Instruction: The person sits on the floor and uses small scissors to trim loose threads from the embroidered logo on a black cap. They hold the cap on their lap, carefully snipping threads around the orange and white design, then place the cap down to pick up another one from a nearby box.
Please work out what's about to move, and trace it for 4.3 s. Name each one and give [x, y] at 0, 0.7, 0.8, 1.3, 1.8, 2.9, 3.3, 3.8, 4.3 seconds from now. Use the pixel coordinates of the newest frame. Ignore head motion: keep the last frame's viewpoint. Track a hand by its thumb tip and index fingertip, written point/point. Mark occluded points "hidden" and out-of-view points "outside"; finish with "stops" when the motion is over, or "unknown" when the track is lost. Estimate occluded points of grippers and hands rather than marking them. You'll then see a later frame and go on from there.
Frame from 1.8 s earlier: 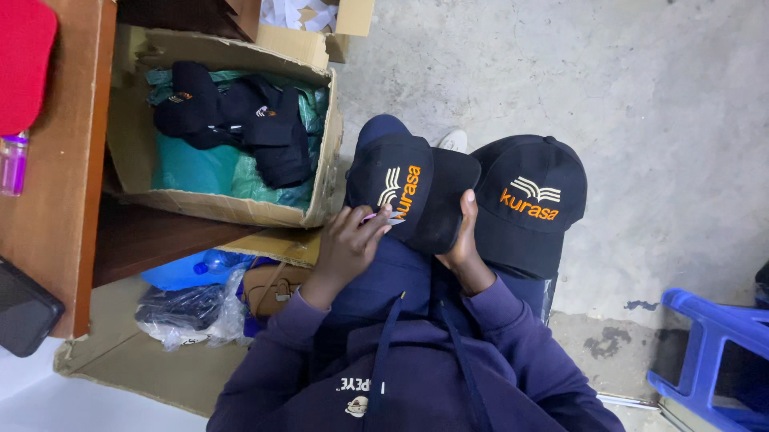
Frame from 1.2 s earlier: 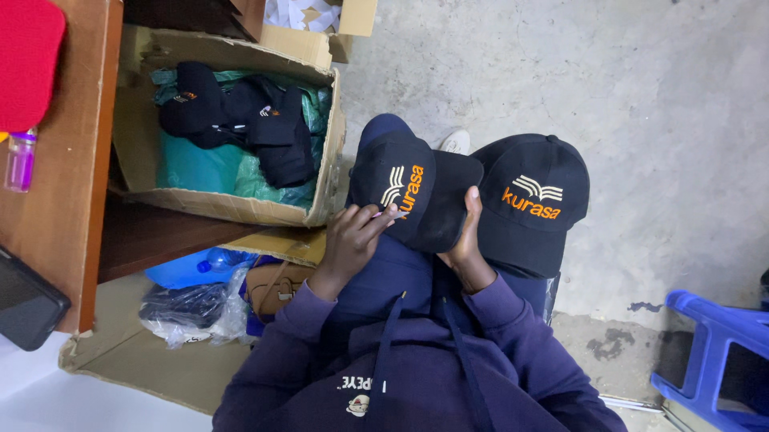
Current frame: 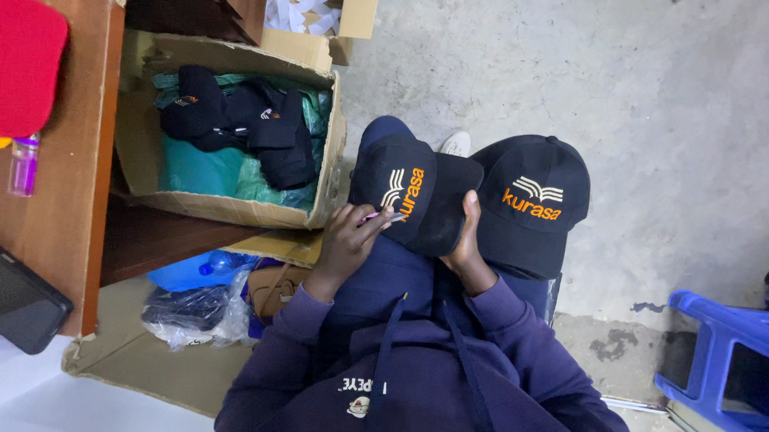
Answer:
small pink thread scissors: [386, 217] [388, 214] [387, 215] [348, 200] [379, 244] [234, 211] [308, 201] [509, 256] [464, 232]
black kurasa cap: [415, 194] [414, 194] [415, 194] [417, 195] [411, 196] [269, 265] [269, 304] stops
black kurasa cap: [530, 204] [530, 204] [530, 204] [530, 204] [530, 204] [530, 204] [530, 204] [529, 197] [424, 137]
left hand: [387, 230]/[395, 218] [390, 228]/[397, 215] [388, 230]/[397, 219] [348, 205]/[352, 188] [403, 290]/[414, 304] [246, 213]/[234, 231] [313, 212]/[309, 210] [450, 222]/[428, 204] [454, 212]/[443, 193]
right hand: [479, 198]/[430, 190] [479, 195]/[427, 187] [481, 193]/[430, 185] [485, 193]/[436, 187] [475, 215]/[431, 205] [436, 221]/[404, 208] [417, 221]/[403, 216] [477, 235]/[482, 237] [457, 218]/[443, 226]

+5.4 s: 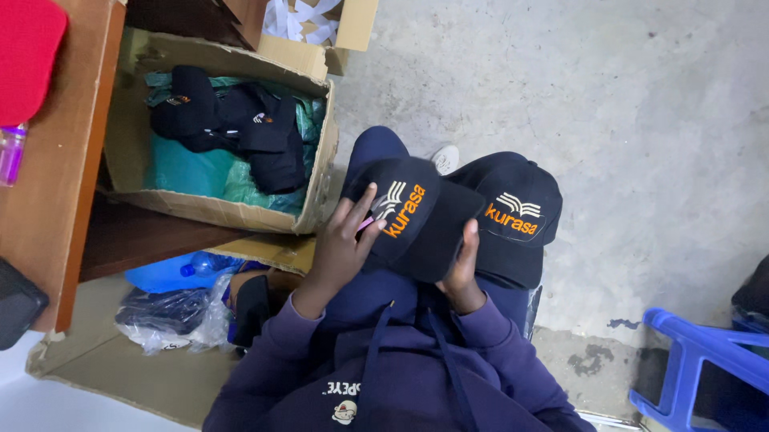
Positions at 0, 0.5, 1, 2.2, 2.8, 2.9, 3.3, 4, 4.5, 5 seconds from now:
black kurasa cap: [412, 217] [406, 209] [403, 207] [411, 195] [400, 212] stops
left hand: [382, 231]/[375, 195] [381, 222]/[373, 190] [380, 220]/[369, 191] [396, 237]/[390, 197] [370, 246]/[375, 232] [365, 245]/[371, 227] [375, 246]/[381, 232] [373, 242]/[378, 229] [378, 240]/[378, 223] [380, 244]/[380, 231]
right hand: [485, 226]/[446, 213] [472, 215]/[422, 197] [448, 210]/[429, 204] [462, 238]/[443, 202] [453, 231]/[427, 210] stops

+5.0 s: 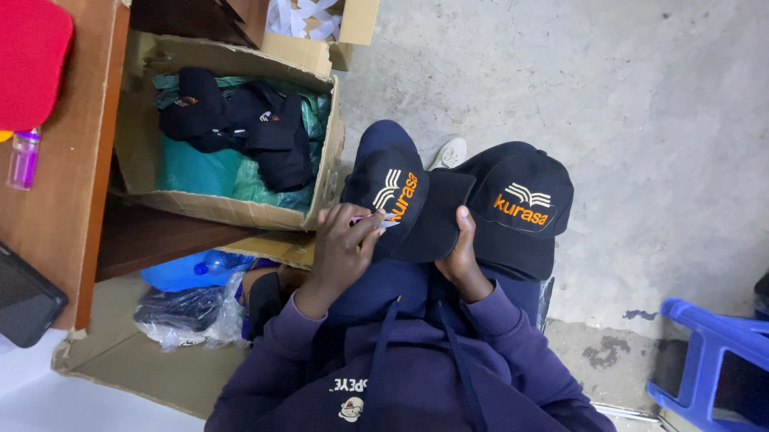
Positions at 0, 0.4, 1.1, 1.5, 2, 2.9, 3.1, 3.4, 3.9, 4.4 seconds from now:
small pink thread scissors: [375, 222] [378, 220] [375, 218] [380, 219] [384, 219] [390, 216] [377, 218] stops
left hand: [386, 236]/[385, 223] [386, 234]/[389, 222] [381, 233]/[385, 221] [385, 233]/[391, 222] [386, 232]/[394, 220] [399, 234]/[401, 217] [385, 235]/[387, 219] [380, 238]/[380, 225] [386, 238]/[387, 225] [382, 235]/[387, 226]
right hand: [465, 219]/[438, 203] [463, 220]/[436, 203] [464, 221]/[435, 203] [464, 220]/[432, 204] [461, 218]/[430, 203] [429, 232]/[419, 198] [453, 221]/[424, 208] stops

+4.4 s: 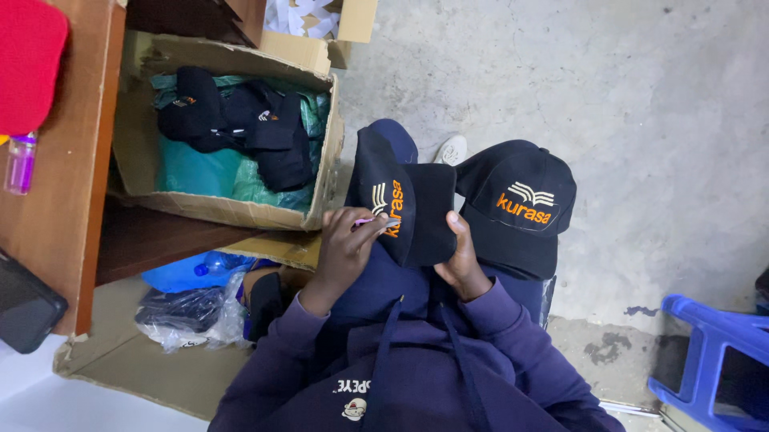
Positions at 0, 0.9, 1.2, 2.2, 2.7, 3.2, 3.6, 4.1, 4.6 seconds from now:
left hand: [383, 236]/[388, 227] [384, 243]/[388, 231] [393, 240]/[393, 226] [395, 242]/[396, 232] [386, 240]/[387, 226] [384, 239]/[386, 226] [386, 237]/[387, 226] [387, 240]/[389, 228] [375, 236]/[376, 217]

